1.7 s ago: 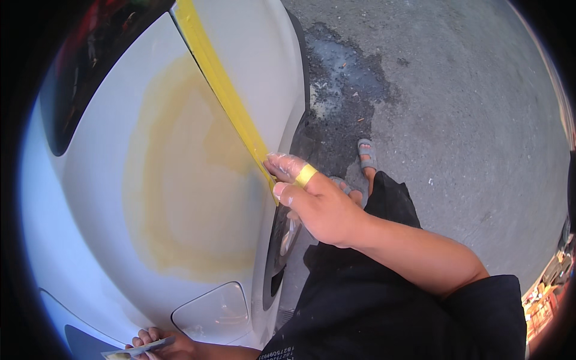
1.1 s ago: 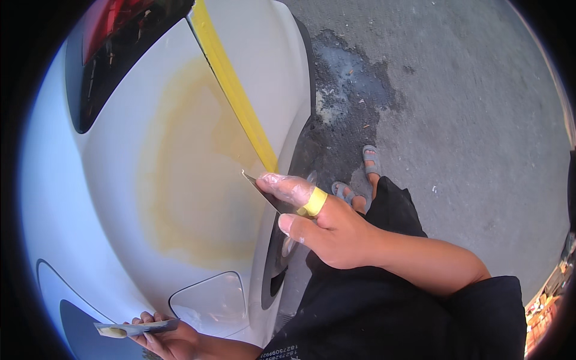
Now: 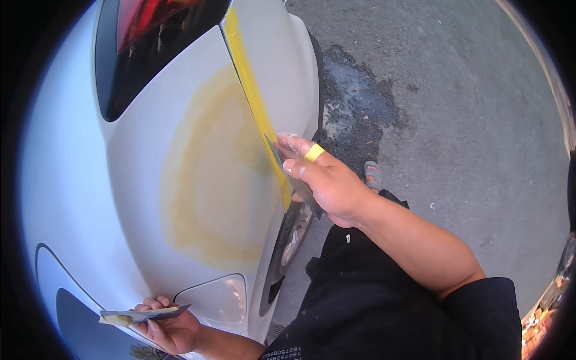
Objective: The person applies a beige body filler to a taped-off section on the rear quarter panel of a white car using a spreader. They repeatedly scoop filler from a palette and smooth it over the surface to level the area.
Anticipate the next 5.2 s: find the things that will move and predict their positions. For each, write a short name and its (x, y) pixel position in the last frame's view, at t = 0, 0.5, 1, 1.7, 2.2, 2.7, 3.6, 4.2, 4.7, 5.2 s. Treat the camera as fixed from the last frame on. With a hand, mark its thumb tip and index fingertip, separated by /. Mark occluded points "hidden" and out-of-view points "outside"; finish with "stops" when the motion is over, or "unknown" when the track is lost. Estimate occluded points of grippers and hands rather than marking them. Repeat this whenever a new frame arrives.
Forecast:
metal filler spreader: (297, 182) (295, 186) (274, 304) (332, 198) (291, 187) (270, 167) (262, 171) (293, 171) (261, 140) (268, 207)
metal palette with beige filler: (144, 315) (143, 316) (203, 267) (141, 328) (143, 334) (145, 334) (142, 333) (138, 331) (143, 334) (140, 327)
left hand: (150, 325)/(135, 314) (151, 325)/(132, 309) (212, 296)/(187, 259) (149, 332)/(132, 321) (149, 334)/(136, 324) (152, 336)/(136, 324) (150, 334)/(137, 324) (147, 333)/(134, 321) (151, 335)/(138, 323) (151, 331)/(138, 319)
right hand: (289, 164)/(282, 143) (290, 168)/(285, 147) (315, 319)/(269, 302) (329, 190)/(320, 163) (283, 168)/(280, 151) (268, 174)/(270, 153) (260, 179)/(259, 152) (282, 150)/(276, 131) (256, 144)/(257, 125) (272, 228)/(260, 185)

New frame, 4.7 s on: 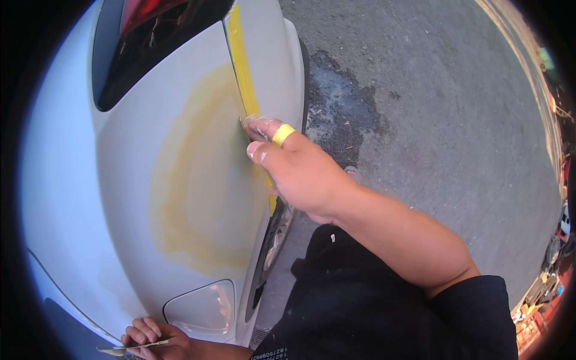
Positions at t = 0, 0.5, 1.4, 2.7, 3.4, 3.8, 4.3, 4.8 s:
metal filler spreader: (255, 144) (264, 212) (323, 153) (272, 87) (274, 111) (277, 123) (280, 143) (283, 163)
metal palette with beige filler: (135, 347) (131, 340) (148, 336) (141, 337) (141, 335) stops
left hand: (143, 348)/(128, 336) (144, 345)/(129, 332) (156, 341)/(138, 327) (151, 340)/(134, 325) stops
right hand: (253, 148)/(250, 129) (269, 234)/(255, 190) (342, 138)/(315, 115) (286, 68)/(266, 52) (283, 97)/(267, 80) (287, 112)/(267, 95) (291, 135)/(272, 118) (291, 158)/(275, 138)

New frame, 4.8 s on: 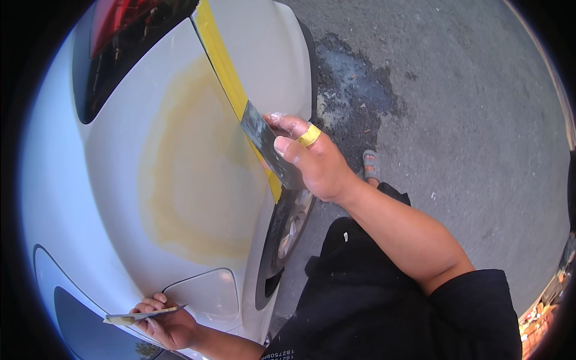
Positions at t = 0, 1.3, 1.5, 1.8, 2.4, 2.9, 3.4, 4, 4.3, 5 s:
metal filler spreader: (272, 148) (302, 200) (294, 265) (301, 253) (317, 251) (294, 199) (280, 191) (278, 191) (274, 208) (277, 184)
metal palette with beige filler: (144, 315) (154, 316) (208, 286) (226, 280) (234, 287) (157, 324) (172, 321) stops
left hand: (151, 320)/(133, 307) (159, 322)/(147, 308) (209, 299)/(191, 276) (230, 294)/(210, 272) (243, 302)/(214, 288) (161, 327)/(151, 314) (162, 327)/(152, 315) stops
right hand: (278, 142)/(265, 122) (309, 207)/(294, 185) (307, 281)/(287, 255) (312, 275)/(297, 265) (321, 273)/(308, 266) (299, 204)/(286, 183) (281, 200)/(274, 181) (280, 201)/(274, 186) (278, 212)/(270, 191) (277, 193)/(272, 177)

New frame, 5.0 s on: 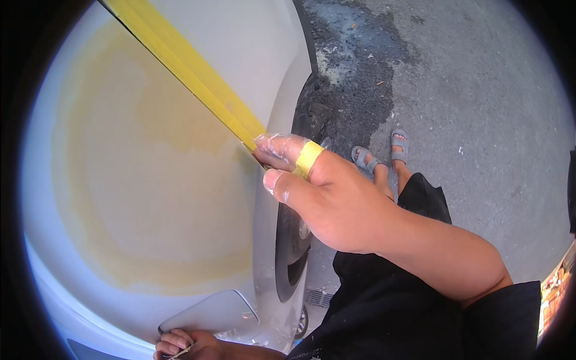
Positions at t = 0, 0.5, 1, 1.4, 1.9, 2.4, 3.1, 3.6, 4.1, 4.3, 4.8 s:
metal filler spreader: (272, 170) (271, 167) (271, 165) (254, 209) (281, 173) (278, 178) (265, 196) (261, 170) (285, 173) (256, 163) (281, 175)
right hand: (271, 186)/(265, 159) (272, 183)/(267, 158) (273, 176)/(267, 151) (253, 229)/(245, 185) (282, 180)/(270, 155) (280, 193)/(270, 161) (268, 209)/(262, 171) (265, 184)/(256, 152) (286, 182)/(269, 151) (264, 181)/(256, 150) (283, 182)/(269, 152)

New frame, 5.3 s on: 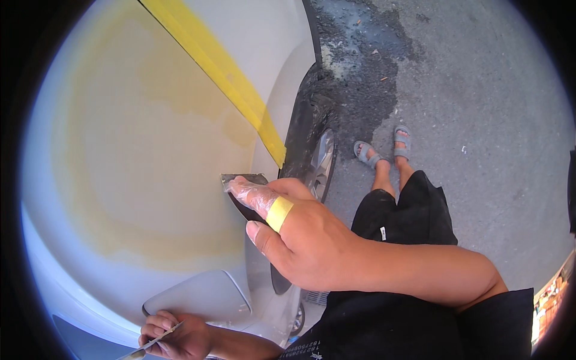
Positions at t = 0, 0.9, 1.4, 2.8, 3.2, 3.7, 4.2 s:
metal filler spreader: (254, 202) (270, 177) (270, 190) (263, 225) (287, 317) (291, 232) (251, 195)
metal palette with beige filler: (153, 342) (150, 337) (151, 338) (151, 335) (183, 355) (191, 339) (182, 321)
left hand: (161, 345)/(147, 332) (159, 341)/(139, 328) (159, 341)/(151, 332) (159, 340)/(144, 328) (194, 354)/(165, 337) (199, 346)/(179, 332) (189, 330)/(175, 317)
right hand: (258, 229)/(244, 188) (275, 198)/(260, 157) (278, 210)/(260, 171) (275, 247)/(248, 209) (316, 334)/(262, 311) (316, 256)/(282, 239) (264, 230)/(233, 187)

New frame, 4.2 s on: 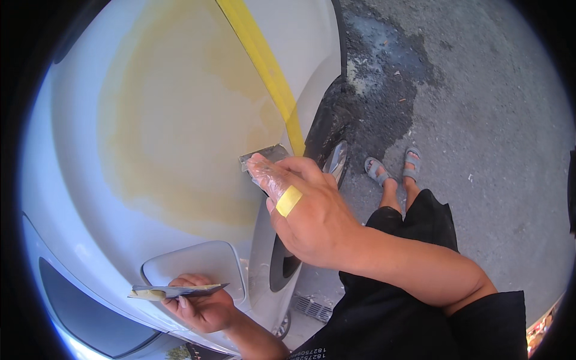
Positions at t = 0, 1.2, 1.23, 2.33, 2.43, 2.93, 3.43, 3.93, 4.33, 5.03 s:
metal filler spreader: (273, 175) (335, 113) (334, 113) (317, 125) (317, 130) (321, 144) (341, 184) (369, 263) (413, 276) (389, 335)
metal palette with beige filler: (176, 291) (156, 295) (157, 292) (153, 298) (153, 298) (154, 295) (175, 292) (251, 305) (284, 321) (348, 353)
left hand: (181, 301)/(170, 286) (160, 304)/(151, 285) (160, 303)/(150, 284) (159, 306)/(143, 284) (158, 305)/(143, 284) (160, 305)/(148, 284) (182, 305)/(163, 282) (254, 322)/(234, 299) (285, 332)/(270, 314) (341, 357)/(344, 346)
right hand: (278, 210)/(259, 164) (353, 94)/(324, 83) (348, 91)/(320, 82) (326, 115)/(300, 104) (325, 118)/(300, 109) (331, 134)/(306, 123) (359, 198)/(339, 163) (377, 277)/(360, 257) (427, 286)/(415, 243) (389, 343)/(394, 307)

